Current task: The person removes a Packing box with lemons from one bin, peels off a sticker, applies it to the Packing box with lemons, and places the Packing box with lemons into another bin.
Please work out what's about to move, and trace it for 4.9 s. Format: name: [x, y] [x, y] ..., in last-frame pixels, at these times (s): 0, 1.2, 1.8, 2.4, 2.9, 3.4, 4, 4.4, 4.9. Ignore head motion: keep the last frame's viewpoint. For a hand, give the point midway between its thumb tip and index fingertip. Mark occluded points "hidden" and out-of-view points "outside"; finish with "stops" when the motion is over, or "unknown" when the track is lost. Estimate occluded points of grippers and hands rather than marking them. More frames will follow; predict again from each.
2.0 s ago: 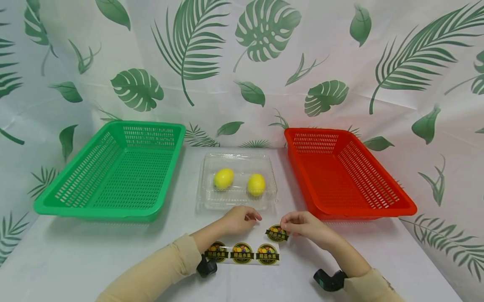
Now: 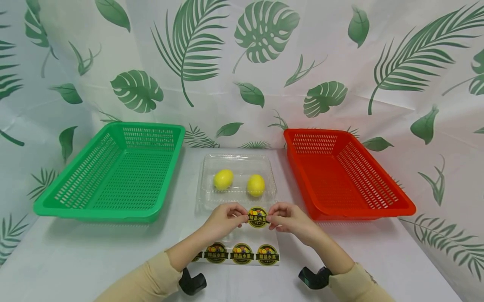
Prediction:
round black and gold fruit sticker: [257, 217] [249, 187] [242, 173] [238, 168] [237, 170] stops
left hand: [257, 217] [248, 187] [243, 173] [238, 168] [237, 169] stops
right hand: [275, 217] [267, 186] [261, 172] [255, 167] [254, 168] [255, 170] [254, 171] [254, 172] [249, 173]

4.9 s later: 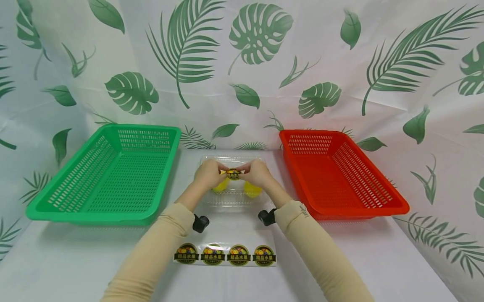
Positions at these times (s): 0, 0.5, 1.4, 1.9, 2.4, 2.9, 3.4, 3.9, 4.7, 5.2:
clear plastic box with two lemons: [234, 183] [234, 183] [234, 183] [234, 183] [234, 183] [234, 183] [234, 182] [235, 182] [245, 167] [257, 160]
round black and gold fruit sticker: [233, 174] [234, 174] [234, 173] [234, 173] [234, 173] [233, 173] [233, 173] [234, 173] [243, 158] [253, 151]
left hand: [236, 172] [234, 176] [226, 169] [215, 169] [212, 170] [213, 169] [213, 167] [214, 167] [221, 156] [230, 147]
right hand: [245, 173] [247, 178] [256, 172] [267, 170] [285, 174] [312, 179] [344, 184] [367, 190] [387, 203] [413, 201]

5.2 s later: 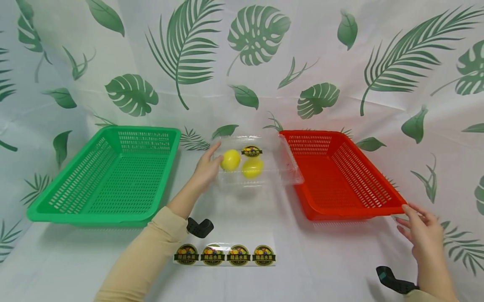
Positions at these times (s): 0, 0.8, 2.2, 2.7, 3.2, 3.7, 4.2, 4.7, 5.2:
clear plastic box with two lemons: [256, 160] [275, 154] [325, 156] [340, 158] [342, 165] [338, 168] stops
round black and gold fruit sticker: [252, 151] [273, 143] [322, 144] [341, 148] [342, 154] [339, 158] stops
left hand: [229, 147] [251, 137] [298, 137] [316, 141] [322, 149] [321, 155] [323, 159] stops

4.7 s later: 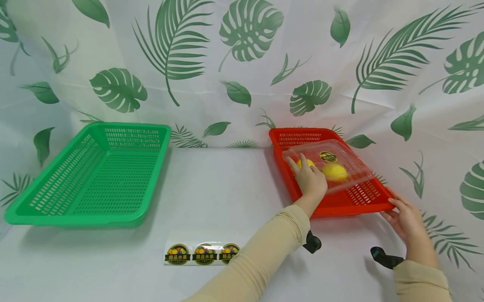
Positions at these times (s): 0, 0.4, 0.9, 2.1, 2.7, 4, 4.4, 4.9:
left hand: [315, 159] [316, 158] [321, 157] [321, 161] [314, 155] [330, 168] [331, 169] [335, 178]

